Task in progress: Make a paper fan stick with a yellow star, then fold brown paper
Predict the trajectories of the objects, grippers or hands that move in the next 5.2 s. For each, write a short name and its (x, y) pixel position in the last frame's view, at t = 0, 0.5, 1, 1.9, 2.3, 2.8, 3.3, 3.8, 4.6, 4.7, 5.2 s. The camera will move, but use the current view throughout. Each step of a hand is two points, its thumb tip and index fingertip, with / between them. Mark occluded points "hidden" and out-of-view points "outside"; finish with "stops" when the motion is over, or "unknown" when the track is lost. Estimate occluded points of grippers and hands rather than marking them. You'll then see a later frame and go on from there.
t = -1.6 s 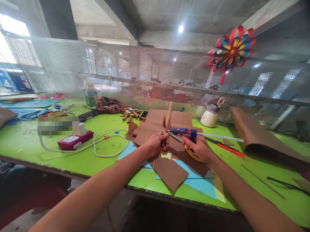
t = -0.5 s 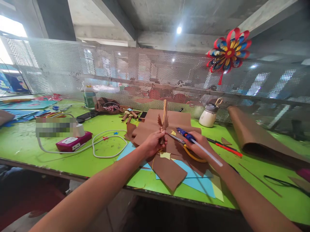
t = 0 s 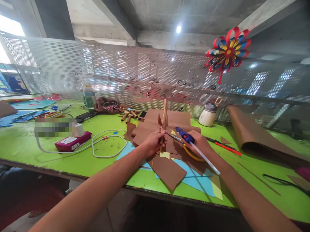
brown paper fan stick: (164, 121) (163, 120) (174, 122) (176, 125) stops
blue hot glue gun: (186, 136) (186, 144) (203, 151) stops
left hand: (165, 132)/(166, 133) (167, 132)/(164, 134) (174, 138)/(171, 138) (175, 145)/(173, 140) (172, 147)/(175, 138) (177, 145)/(176, 137) stops
right hand: (184, 141)/(184, 137) (191, 152)/(190, 147) (178, 131)/(179, 123) (175, 139)/(169, 136) (178, 138)/(171, 133) (177, 140)/(171, 133) stops

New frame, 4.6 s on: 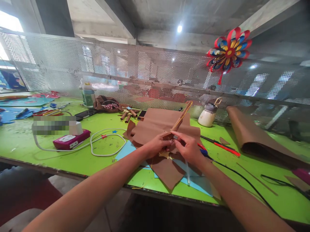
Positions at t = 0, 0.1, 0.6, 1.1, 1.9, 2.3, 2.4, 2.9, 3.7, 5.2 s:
brown paper fan stick: (177, 125) (177, 125) (176, 125) (177, 125) (176, 125) (176, 125) (176, 125) (177, 125) (173, 122) (165, 118)
blue hot glue gun: (202, 151) (202, 151) (202, 151) (202, 151) (202, 151) (202, 151) (202, 151) (202, 151) (202, 151) (185, 145)
left hand: (176, 143)/(177, 137) (175, 143)/(177, 137) (175, 144)/(176, 137) (174, 144)/(176, 139) (173, 143)/(176, 138) (171, 145)/(176, 138) (171, 146)/(176, 139) (174, 140)/(173, 143) (171, 135)/(171, 137) (166, 128)/(164, 133)
right hand: (176, 142)/(171, 133) (176, 142)/(171, 133) (176, 142)/(171, 133) (176, 143)/(171, 133) (175, 143)/(171, 132) (176, 143)/(171, 132) (176, 143)/(171, 132) (179, 139)/(173, 130) (181, 138)/(176, 133) (181, 135)/(180, 137)

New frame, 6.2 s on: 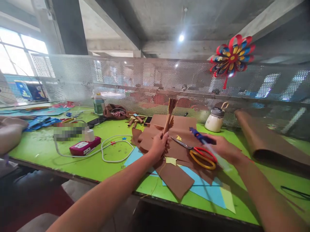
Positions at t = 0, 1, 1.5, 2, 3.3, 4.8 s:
brown paper fan stick: (168, 123) (173, 125) (174, 125) (174, 124) (169, 123) (184, 128)
blue hot glue gun: (201, 137) (194, 134) (194, 133) (195, 133) (196, 150) (209, 156)
left hand: (169, 134)/(168, 138) (173, 133)/(175, 142) (174, 133)/(175, 142) (175, 134)/(175, 143) (170, 131)/(172, 137) (182, 140)/(179, 148)
right hand: (203, 146)/(198, 141) (196, 139)/(194, 146) (196, 139)/(195, 148) (196, 139)/(197, 147) (202, 156)/(198, 151) (193, 137)/(189, 135)

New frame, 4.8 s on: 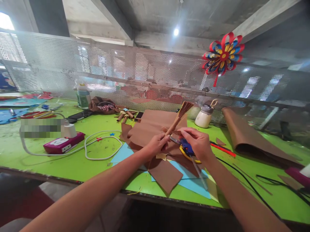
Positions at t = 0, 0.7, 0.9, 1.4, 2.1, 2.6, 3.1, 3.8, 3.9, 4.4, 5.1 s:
brown paper fan stick: (174, 124) (169, 122) (169, 121) (169, 122) (170, 121) (170, 121) (169, 121) (169, 121) (169, 121) (168, 121) (169, 118)
left hand: (173, 136)/(169, 144) (169, 134)/(169, 140) (170, 134)/(169, 140) (170, 135)/(170, 140) (170, 135)/(170, 140) (170, 135)/(170, 140) (170, 135)/(170, 140) (169, 134)/(169, 140) (169, 134)/(168, 140) (168, 134)/(167, 139) (169, 132)/(166, 135)
right hand: (183, 132)/(180, 131) (174, 140)/(169, 133) (173, 141)/(169, 131) (171, 144)/(168, 131) (170, 145)/(169, 131) (170, 145)/(169, 132) (169, 145)/(169, 132) (170, 146)/(169, 131) (170, 145)/(169, 131) (170, 144)/(173, 129) (192, 129)/(189, 123)

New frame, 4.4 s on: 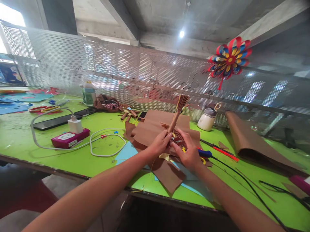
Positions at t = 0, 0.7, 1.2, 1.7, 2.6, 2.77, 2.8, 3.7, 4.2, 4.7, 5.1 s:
brown paper fan stick: (173, 121) (174, 119) (168, 116) (172, 117) (167, 118) (164, 118) (163, 117) (162, 121) (164, 115) (167, 116) (168, 116)
left hand: (173, 134)/(171, 139) (173, 133)/(170, 135) (170, 129)/(171, 129) (173, 133)/(173, 132) (171, 130)/(170, 130) (169, 128)/(167, 128) (168, 128)/(167, 128) (165, 125)/(166, 127) (170, 129)/(169, 129) (169, 127)/(170, 128) (169, 127)/(170, 128)
right hand: (175, 145)/(178, 129) (197, 131)/(194, 125) (175, 139)/(173, 137) (165, 138)/(164, 136) (173, 140)/(170, 144) (172, 140)/(169, 144) (172, 140)/(169, 143) (171, 141)/(167, 145) (179, 134)/(174, 137) (178, 135)/(175, 139) (172, 140)/(170, 145)

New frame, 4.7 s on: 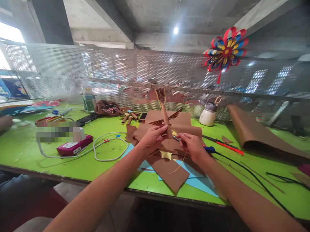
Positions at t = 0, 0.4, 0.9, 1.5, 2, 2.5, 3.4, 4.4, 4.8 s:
brown paper fan stick: (165, 116) (166, 116) (169, 117) (172, 119) (171, 118) (169, 117) (182, 122) (174, 116) (177, 118)
left hand: (168, 127)/(170, 127) (167, 126)/(169, 127) (165, 127)/(170, 127) (174, 131)/(174, 132) (174, 131)/(174, 132) (172, 130)/(172, 131) (177, 137)/(175, 137) (173, 130)/(173, 134) (175, 133)/(174, 137)
right hand: (179, 134)/(176, 138) (173, 139)/(171, 144) (177, 136)/(174, 140) (166, 147)/(165, 151) (162, 152)/(162, 158) (170, 152)/(178, 157) (206, 97)/(203, 97) (186, 125)/(186, 122) (181, 129)/(180, 125)

